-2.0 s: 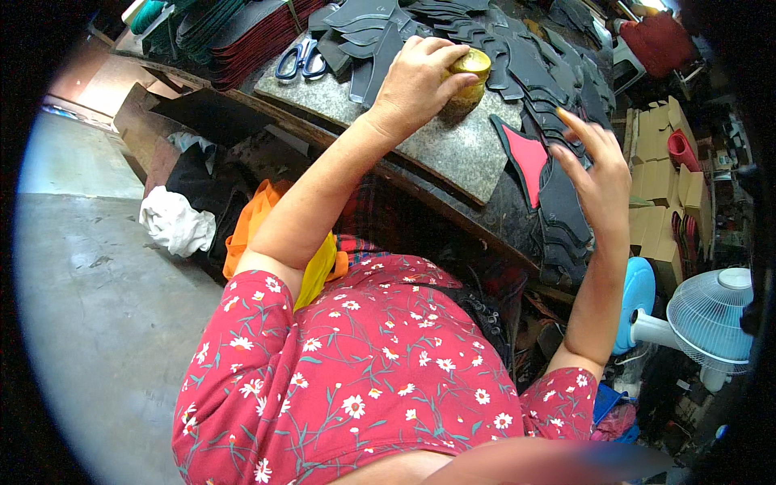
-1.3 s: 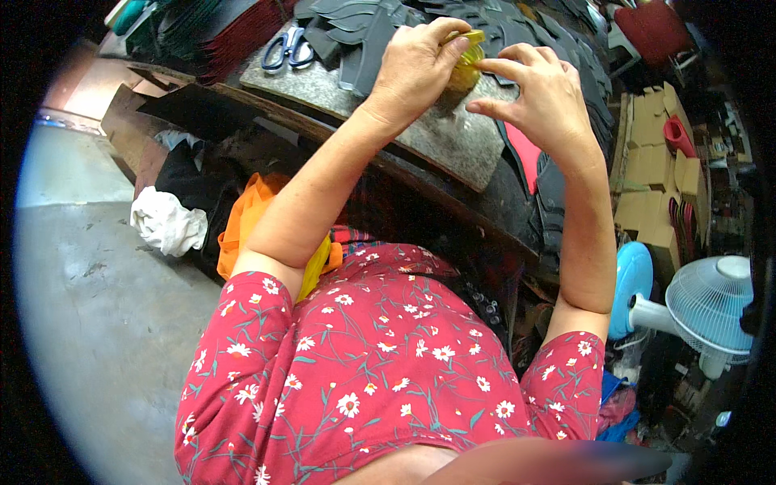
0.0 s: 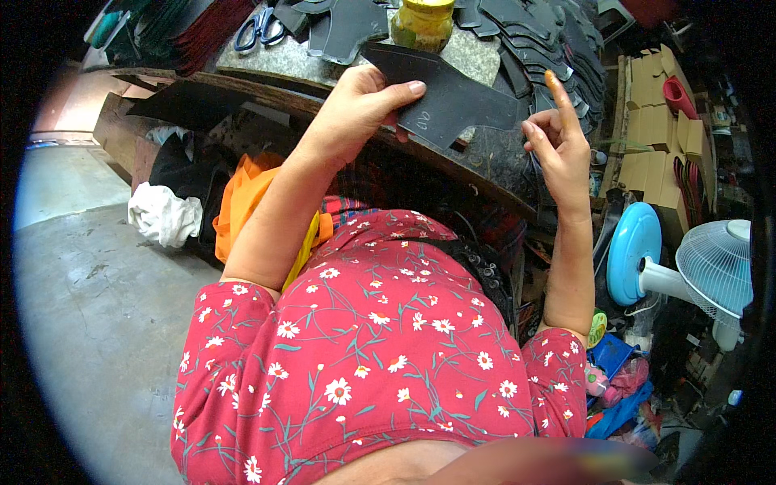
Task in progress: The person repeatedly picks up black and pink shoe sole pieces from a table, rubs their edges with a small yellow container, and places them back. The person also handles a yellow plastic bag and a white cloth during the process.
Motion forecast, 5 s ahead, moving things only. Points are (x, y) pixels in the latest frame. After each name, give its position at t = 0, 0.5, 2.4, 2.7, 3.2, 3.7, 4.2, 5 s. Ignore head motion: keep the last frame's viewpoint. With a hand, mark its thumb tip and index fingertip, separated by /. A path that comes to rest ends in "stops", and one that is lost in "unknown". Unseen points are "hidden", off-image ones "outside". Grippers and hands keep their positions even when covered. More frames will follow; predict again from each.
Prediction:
yellow jar lid: (428, 2) hidden outside outside outside outside stops
black and pink shoe piece: (441, 99) (434, 96) (540, 121) stops
yellow plastic bag: (303, 242) (303, 242) (303, 242) (303, 242) (303, 242) (303, 242) (299, 209) (306, 213)
left hand: (430, 81)/(424, 103) (422, 76)/(402, 112) (446, 10)/outside outside outside (300, 139)/(305, 140) (296, 203)/(292, 196) (334, 240)/(359, 218)
right hand: (526, 125)/(546, 75) (518, 135)/(510, 100) (534, 76)/(531, 34) (463, 37)/(464, 1) (455, 44)/(461, 9) (488, 82)/(494, 49) (481, 94)/(504, 61) (353, 191)/(334, 123)

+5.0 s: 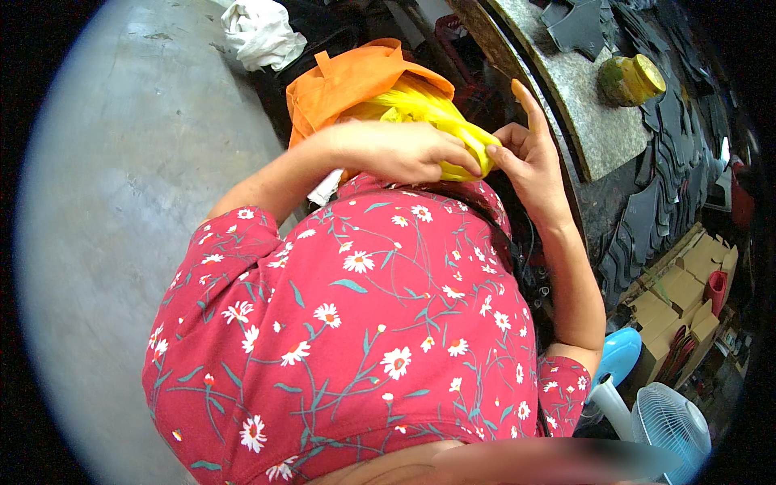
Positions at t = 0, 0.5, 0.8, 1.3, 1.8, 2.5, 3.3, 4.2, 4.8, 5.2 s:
black and pink shoe piece: hidden hidden hidden hidden hidden hidden hidden hidden (226, 79) (528, 29)
yellow plastic bag: (436, 127) (401, 143) (391, 141) (385, 131) (324, 104) (322, 95) (329, 93) (337, 125) (346, 105) (418, 78)
white cloth: hidden hidden hidden hidden hidden hidden hidden hidden (270, 101) (628, 144)
left hand: (437, 170)/(471, 169) (423, 130)/(437, 113) (431, 130)/(441, 109) (395, 116)/(403, 99) (374, 100)/(380, 85) (374, 95)/(379, 82) (357, 81)/(360, 70) (334, 84)/(336, 76) (213, 85)/(258, 43) (522, 49)/(553, 32)
right hand: (489, 146)/(515, 82) (448, 185)/(446, 85) (449, 179)/(440, 69) (464, 171)/(454, 45) (612, 171)/(657, 161) (604, 168)/(647, 162) (606, 163)/(645, 158) (610, 161)/(650, 157) (610, 159)/(651, 156) (623, 167)/(661, 172)

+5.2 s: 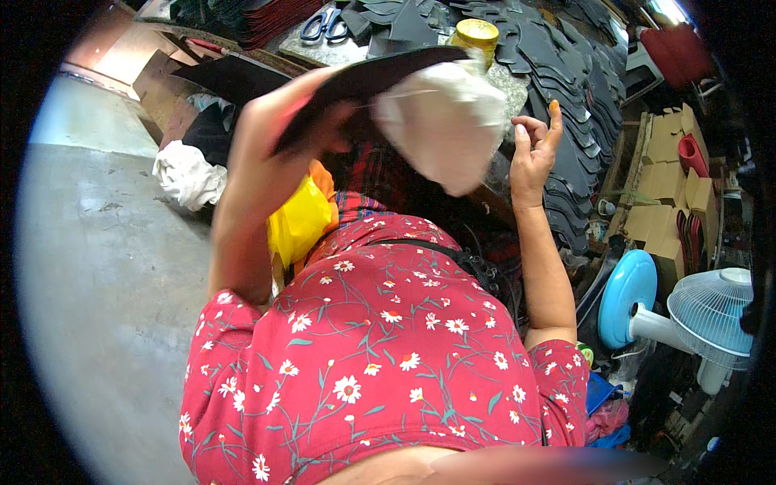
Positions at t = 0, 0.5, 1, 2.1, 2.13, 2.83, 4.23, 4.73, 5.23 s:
black and pink shoe piece: (333, 95) (439, 79) (499, 152) (490, 159) (490, 159) (492, 160) (447, 163) (444, 176) (449, 164)
black and pink shoe piece: hidden (477, 118) (523, 83) stops
white cloth: (443, 121) (517, 98) (615, 155) (355, 116) (320, 103) (268, 235) hidden hidden hidden
left hand: (339, 112)/(355, 80) (456, 91)/(456, 77) (460, 142)/(487, 118) (344, 119)/(359, 93) (309, 117)/(321, 94) (275, 220)/(270, 189) (474, 134)/(485, 122) (476, 154)/(494, 144) (485, 127)/(497, 125)
right hand: (518, 124)/(554, 102) (539, 119)/(584, 99) (625, 156)/(664, 146) (515, 149)/(568, 101) (529, 147)/(581, 104) (510, 141)/(546, 82) (527, 140)/(521, 103) (521, 139)/(505, 112) (513, 165)/(504, 126)

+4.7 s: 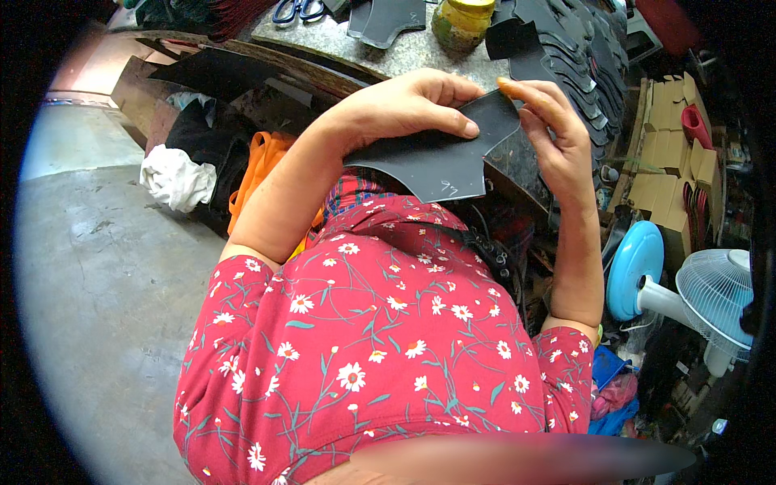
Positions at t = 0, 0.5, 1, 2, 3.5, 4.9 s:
black and pink shoe piece: (439, 158) (444, 146) (439, 137) (470, 125) (471, 95) (471, 95)
black and pink shoe piece: (517, 51) (517, 51) (517, 51) (517, 51) (400, 9) (572, 129)
left hand: (474, 133)/(493, 118) (482, 102)/(495, 99) (472, 95)/(488, 91) (452, 105)/(450, 97) (379, 56)/(388, 21) (429, 46)/(416, 35)
right hand: (522, 113)/(503, 84) (515, 141)/(502, 100) (507, 166)/(482, 149) (531, 80)/(551, 29) (501, 44)/outside (571, 139)/(592, 101)

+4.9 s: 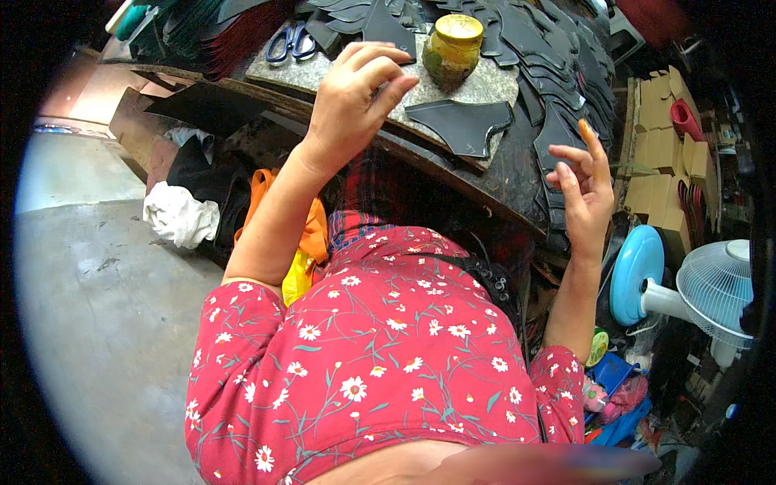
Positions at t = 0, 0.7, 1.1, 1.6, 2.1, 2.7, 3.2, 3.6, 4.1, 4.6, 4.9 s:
yellow jar lid: (458, 28) (458, 28) (458, 28) (458, 28) (460, 25) (462, 23) (451, 16) (469, 39) (456, 40) (446, 25) (437, 29)
yellow glue jar: (450, 57) (450, 57) (450, 57) (450, 57) (450, 57) (458, 54) (450, 60) (450, 60) (455, 69) (445, 50) (435, 50)
black and pink shoe piece: (463, 124) (477, 126) (523, 124) (538, 119) (533, 128) stops
left hand: (417, 84)/(404, 74) (453, 128)/(440, 104) (509, 103)/(496, 70) (526, 106)/(529, 53) (465, 37)/outside (455, 28)/(446, 16) (436, 14)/(438, 17) (465, 48)/(466, 28) (465, 38)/(453, 22) (442, 13)/(433, 5) (433, 48)/(410, 4)
right hand: (561, 162)/(579, 121) (556, 214)/(564, 184) (574, 228)/(586, 201) (570, 232)/(583, 204) (533, 124)/(544, 77) (445, 75)/(500, 17) (451, 81)/(461, 48) (478, 100)/(491, 64) (450, 89)/(505, 41) (444, 72)/(494, 25) (439, 73)/(488, 24)

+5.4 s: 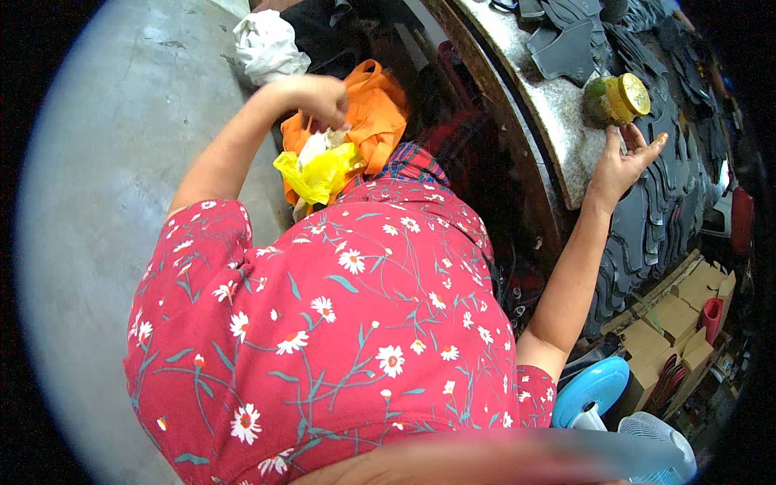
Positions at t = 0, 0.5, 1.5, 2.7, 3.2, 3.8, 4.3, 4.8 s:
yellow plastic bag: (320, 172) (320, 172) (320, 172) (320, 172) (331, 158) (355, 124) (362, 107) (387, 118)
white cloth: (318, 145) (310, 122) (307, 125) hidden (296, 108) stops
left hand: (343, 130)/(326, 131) (331, 138)/(331, 122) (328, 148)/(324, 144) (302, 59)/(292, 55) (370, 103)/(370, 112) (342, 54)/(340, 47) (376, 118)/(376, 107) (366, 136)/(378, 114)
right hand: (609, 124)/(661, 135) (605, 123)/(662, 134) (604, 121)/(662, 133) (618, 127)/(662, 143) (618, 132)/(676, 150) (442, 100)/(487, 42) (395, 132)/(416, 44) (380, 116)/(430, 23)

